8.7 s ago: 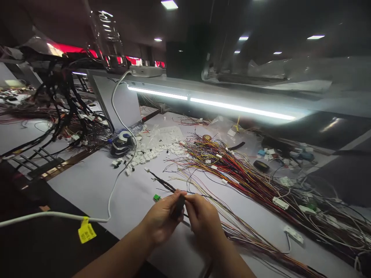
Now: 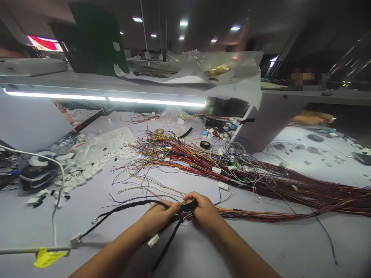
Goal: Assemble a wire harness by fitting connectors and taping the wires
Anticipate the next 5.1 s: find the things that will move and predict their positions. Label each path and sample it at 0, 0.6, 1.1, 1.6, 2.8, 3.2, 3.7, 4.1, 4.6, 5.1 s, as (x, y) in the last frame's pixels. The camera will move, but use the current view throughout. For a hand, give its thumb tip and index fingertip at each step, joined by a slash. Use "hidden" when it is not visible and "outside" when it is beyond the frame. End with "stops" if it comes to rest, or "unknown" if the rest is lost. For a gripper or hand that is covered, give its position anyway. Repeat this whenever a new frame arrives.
black-taped wire harness: (181, 214) (181, 216) (175, 223) (175, 219) (177, 238) (177, 247) (178, 214) (179, 224) (175, 228) (177, 230)
black tape roll: (188, 205) hidden hidden (213, 227) hidden (218, 251) stops
white multi-pin connector: (223, 185) (223, 185) (223, 185) (223, 185) (223, 185) (225, 201) (209, 174) (130, 190) (176, 186) (208, 184)
left hand: (181, 206)/(178, 219) (178, 211)/(179, 218) (176, 217)/(178, 221) (164, 226)/(164, 231) (154, 247)/(162, 242) (153, 233)/(167, 218) (156, 202)/(158, 187) (143, 211)/(150, 199) (161, 206)/(165, 189) (156, 219)/(161, 212)
right hand: (189, 204)/(183, 201) (190, 220)/(176, 213) (178, 218)/(176, 226) (218, 239)/(200, 230) (185, 238)/(188, 243) (221, 206)/(221, 196) (209, 186)/(210, 173) (130, 199)/(135, 188) (217, 196)/(215, 196) (147, 178)/(145, 173)

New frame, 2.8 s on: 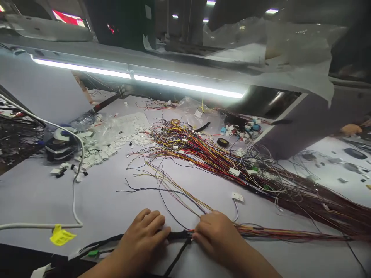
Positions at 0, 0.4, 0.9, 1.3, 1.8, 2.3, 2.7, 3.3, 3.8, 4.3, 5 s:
black-taped wire harness: (188, 234) (189, 243) (190, 209) (191, 221) (188, 224) (189, 226) (188, 227) (189, 211) stops
white multi-pin connector: (238, 197) (240, 204) (235, 175) (149, 178) (195, 182) (227, 185) (227, 185) (233, 184) (204, 157) (128, 178) (121, 181)
left hand: (164, 237)/(172, 233) (164, 223)/(179, 212) (168, 192)/(170, 178) (155, 200)/(163, 189) (173, 198)/(178, 181) (166, 209)/(172, 204) (157, 203)/(163, 187) (153, 167)/(159, 158) (179, 220)/(188, 208) (130, 178)/(134, 172) (129, 175)/(130, 176)
right hand: (196, 235)/(199, 240) (236, 210)/(235, 199) (235, 189)/(237, 175) (148, 188)/(153, 177) (232, 199)/(229, 198) (160, 167)/(158, 162) (169, 156)/(169, 149) (236, 191)/(222, 185) (216, 179)/(208, 175) (164, 201)/(157, 189) (169, 195)/(161, 188)

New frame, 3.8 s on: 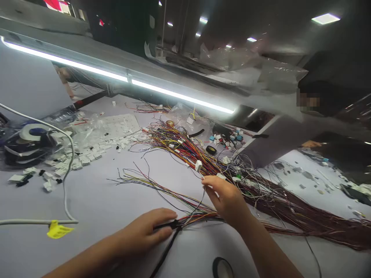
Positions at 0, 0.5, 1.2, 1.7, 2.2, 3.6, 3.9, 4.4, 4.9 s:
black tape roll: (223, 269) hidden hidden hidden (215, 208) (204, 185) stops
white multi-pin connector: (198, 166) (115, 187) (107, 191) (113, 189) (112, 190) (109, 201) (111, 199) (115, 195) (115, 196)
left hand: (171, 232)/(179, 218) (117, 186)/(121, 179) (116, 183)/(117, 185) (114, 181)/(122, 179) (114, 184)/(122, 179) (111, 188)/(124, 192) (117, 189)/(124, 193) (117, 188)/(124, 187) (119, 188)/(125, 188)
right hand: (208, 188)/(200, 184) (154, 212)/(147, 198) (161, 206)/(153, 198) unknown

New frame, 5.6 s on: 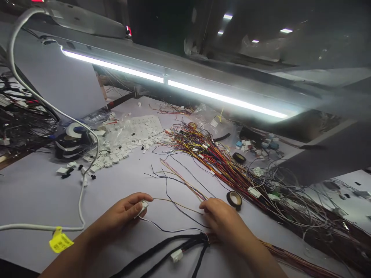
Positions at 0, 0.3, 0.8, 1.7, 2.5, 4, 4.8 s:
white multi-pin connector: (142, 208) (142, 207) (144, 200) (148, 197) (149, 199) (147, 201) (145, 205)
left hand: (143, 201)/(149, 201) (145, 200)/(151, 200) (146, 194)/(153, 190) (147, 191)/(152, 188) (149, 196)/(154, 191) (148, 192)/(153, 192) (148, 196)/(151, 195)
right hand: (209, 213)/(201, 210) (209, 207)/(200, 202) (177, 179)/(170, 175) (161, 201)/(160, 206) (157, 204)/(157, 210) (154, 214)/(154, 216) (213, 206)/(213, 212)

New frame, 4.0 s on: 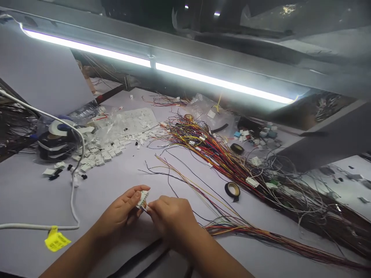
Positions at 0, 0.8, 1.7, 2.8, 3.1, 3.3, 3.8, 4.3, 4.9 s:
left hand: (142, 190)/(149, 189) (143, 194)/(147, 193) (144, 194)/(149, 193) (144, 191)/(150, 191) (143, 191)/(150, 189) (143, 191)/(150, 190) (142, 197)/(147, 192) stops
right hand: (150, 212)/(150, 214) (212, 199)/(212, 205) (179, 180)/(179, 178) (153, 197)/(149, 197) (156, 203)/(153, 205) (156, 202)/(154, 207) (153, 201)/(154, 209) (153, 203)/(153, 210) (156, 203)/(156, 210)

